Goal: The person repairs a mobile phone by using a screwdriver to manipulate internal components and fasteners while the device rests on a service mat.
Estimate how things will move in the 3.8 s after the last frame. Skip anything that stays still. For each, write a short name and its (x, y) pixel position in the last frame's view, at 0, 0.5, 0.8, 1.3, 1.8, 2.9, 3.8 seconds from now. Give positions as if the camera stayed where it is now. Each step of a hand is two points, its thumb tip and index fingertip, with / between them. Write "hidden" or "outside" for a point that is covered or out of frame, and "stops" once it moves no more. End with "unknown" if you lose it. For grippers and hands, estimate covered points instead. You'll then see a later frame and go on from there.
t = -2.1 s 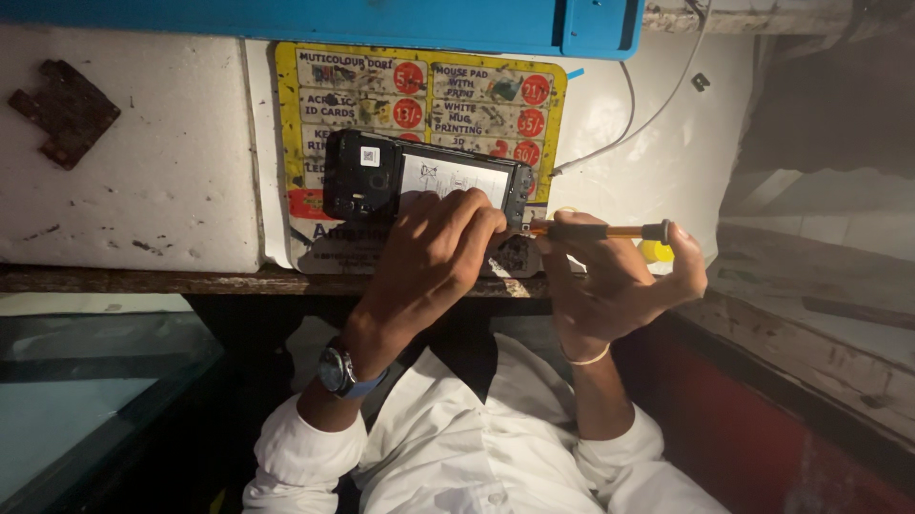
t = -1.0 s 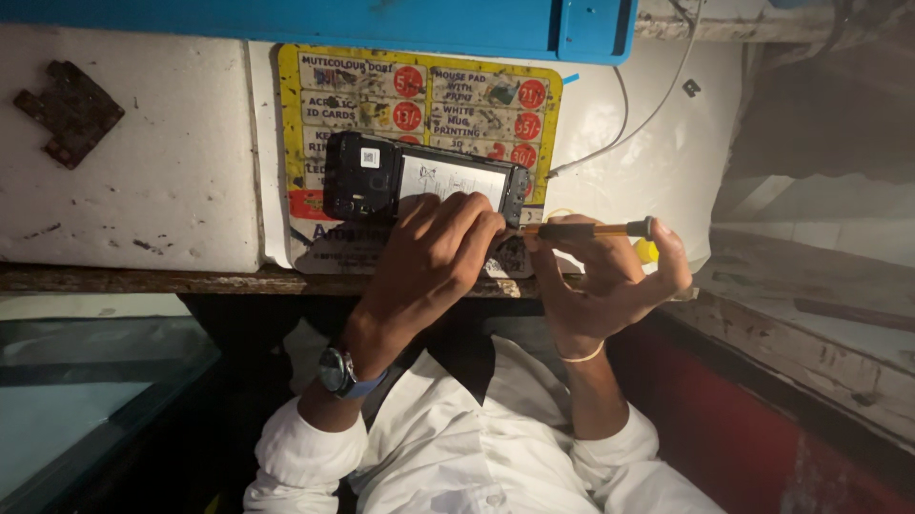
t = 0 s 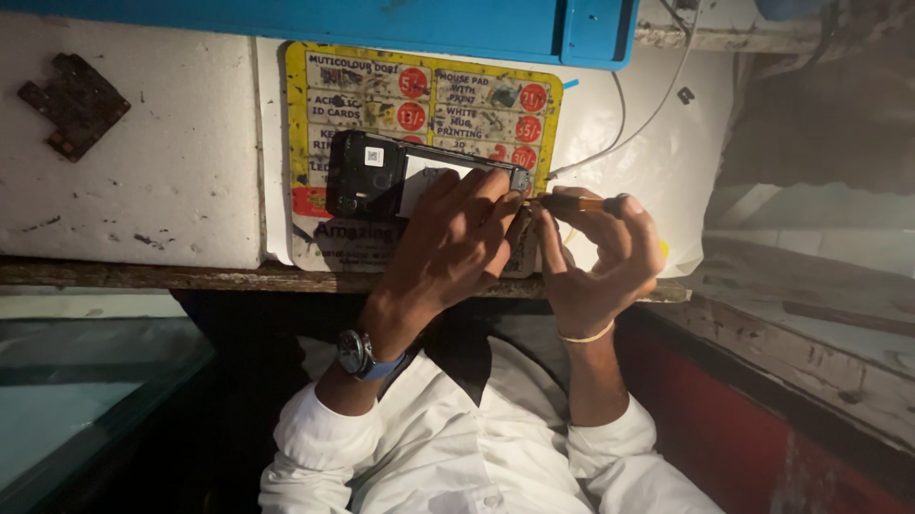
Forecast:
orange and black precision screwdriver: (578, 203) (568, 185) (578, 188) (567, 187) (565, 185) (566, 185) (622, 262)
left hand: (516, 226)/(517, 200) (432, 276)/(433, 259) (443, 294)/(433, 265) (446, 298)/(442, 270) (447, 295)/(441, 269) (454, 292)/(443, 268) (424, 234)/(394, 152)
right hand: (540, 210)/(629, 199) (545, 200)/(626, 177) (544, 194)/(633, 168) (542, 190)/(628, 164) (550, 185)/(617, 172) (545, 188)/(614, 173) (585, 262)/(681, 264)

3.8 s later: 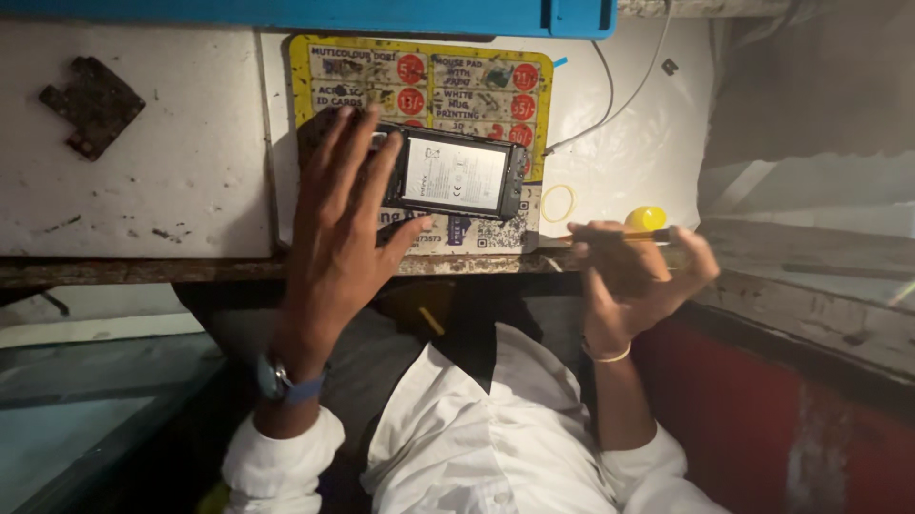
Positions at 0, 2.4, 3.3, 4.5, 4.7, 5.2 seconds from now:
orange and black precision screwdriver: (618, 236) (621, 190) (492, 147) (465, 160) (451, 160) (456, 146)
black phone with exposed battery: (426, 170) (426, 170) (460, 158) stops
right hand: (582, 240)/(674, 232) (591, 196)/(685, 182) (465, 164)/(555, 123) (436, 169)/(507, 142) (428, 169)/(489, 141) (431, 154)/(494, 120)

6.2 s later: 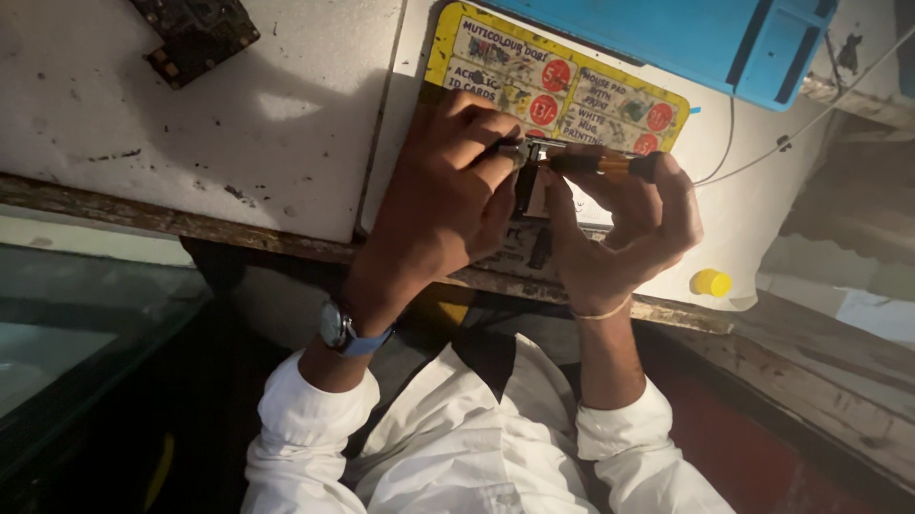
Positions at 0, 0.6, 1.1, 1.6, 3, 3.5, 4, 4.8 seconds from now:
orange and black precision screwdriver: (598, 164) (605, 157) (610, 159) (610, 154) (606, 156) (594, 163) (575, 168) (586, 149)
left hand: (507, 183)/(510, 161) (506, 177)/(513, 152) (502, 187)/(508, 162) (500, 185)/(509, 160) (498, 184)/(509, 151) (506, 179)/(514, 155) (509, 177)/(514, 151) (484, 187)/(496, 161)
right hand: (552, 177)/(663, 160) (564, 175)/(682, 153) (564, 175)/(694, 150) (566, 171)/(689, 153) (565, 172)/(683, 152) (557, 173)/(665, 157) (545, 175)/(624, 156) (551, 165)/(649, 133)

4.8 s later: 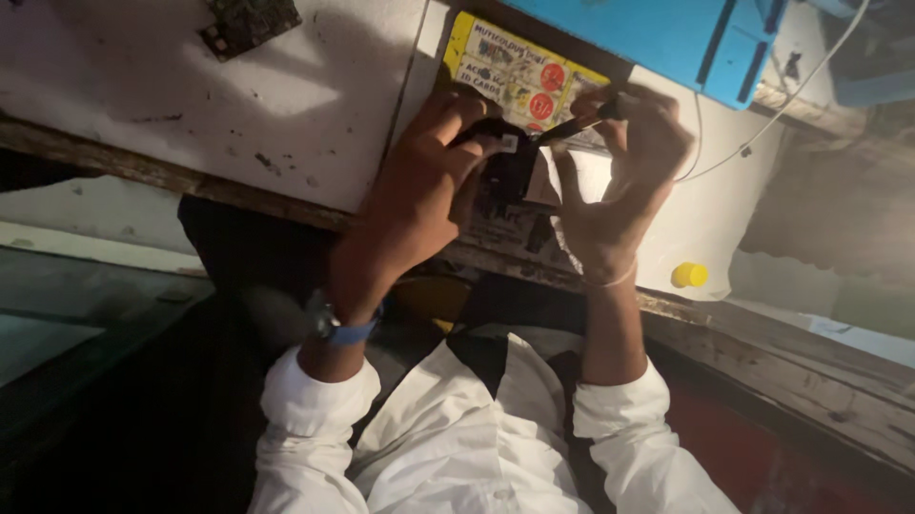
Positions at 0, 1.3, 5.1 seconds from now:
orange and black precision screwdriver: (575, 126) (576, 138) (663, 252)
black phone with exposed battery: (550, 171) (552, 172) (590, 160)
left hand: (484, 166)/(495, 142) (468, 171)/(484, 136) (619, 78)/(617, 63)
right hand: (544, 143)/(628, 107) (538, 144)/(620, 123) (637, 261)/(727, 249)

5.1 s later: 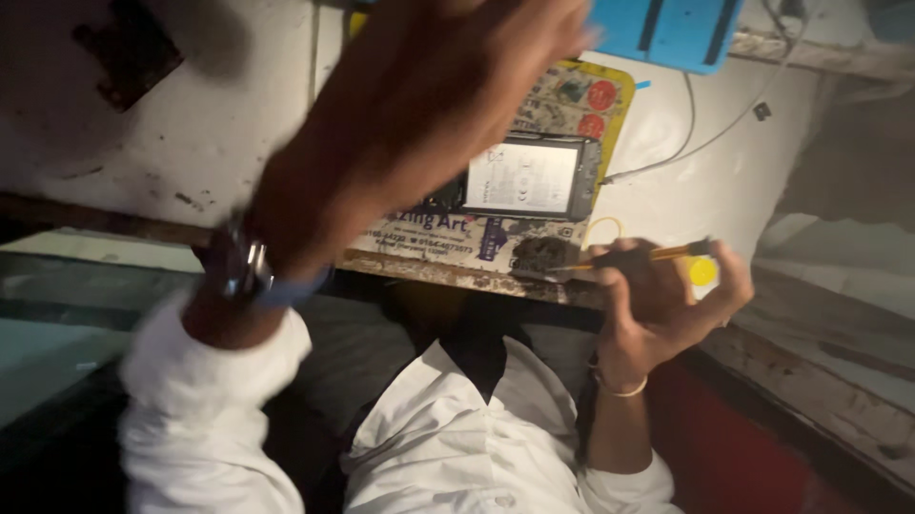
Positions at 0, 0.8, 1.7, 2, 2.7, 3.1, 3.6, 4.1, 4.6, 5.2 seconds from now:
orange and black precision screwdriver: (636, 257) (580, 207) (547, 211) (543, 218) (521, 228) (520, 230) (516, 233) (514, 232) (517, 229) (520, 227)
left hand: (522, 70)/(510, 54) (460, 221)/(436, 217) (451, 223)/(439, 217) (443, 219)/(436, 214) (439, 240)/(437, 223) (439, 242)/(437, 227) (431, 250)/(434, 231) (424, 249)/(430, 230) (421, 241)/(432, 210) (426, 232)/(430, 205)
right hand: (606, 268)/(716, 252) (531, 221)/(567, 197) (512, 219)/(631, 198) (508, 246)/(630, 209) (493, 225)/(565, 241) (490, 227)/(563, 245) (488, 228)/(560, 247) (490, 226)/(558, 244) (490, 227)/(559, 241) (492, 222)/(566, 239)

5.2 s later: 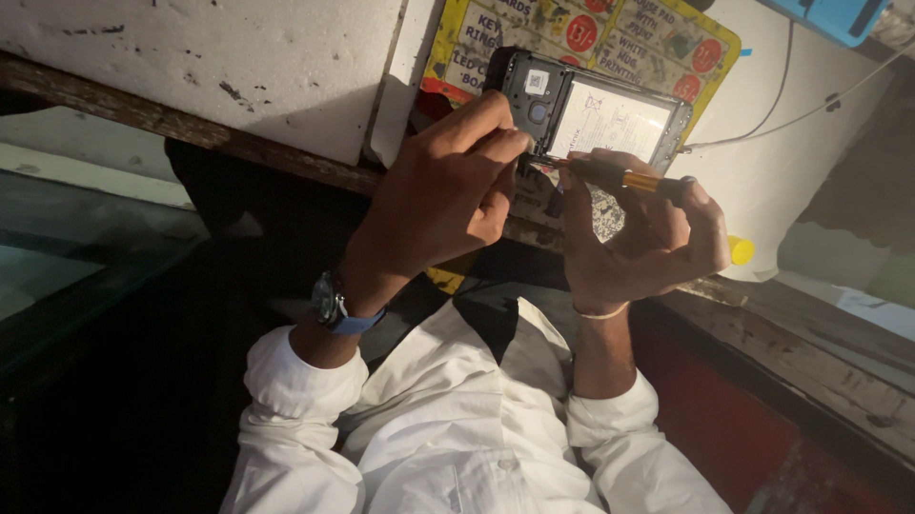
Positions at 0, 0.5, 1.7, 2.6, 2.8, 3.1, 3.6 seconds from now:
orange and black precision screwdriver: (618, 176) (620, 176) (602, 166) (596, 152) (599, 150) stops
left hand: (501, 172)/(521, 138) (491, 179)/(521, 144) (481, 117)/(503, 100) (481, 108)/(495, 92) stops
right hand: (571, 172)/(688, 186) (572, 169)/(691, 185) (584, 162)/(680, 164) (570, 161)/(664, 151) stops

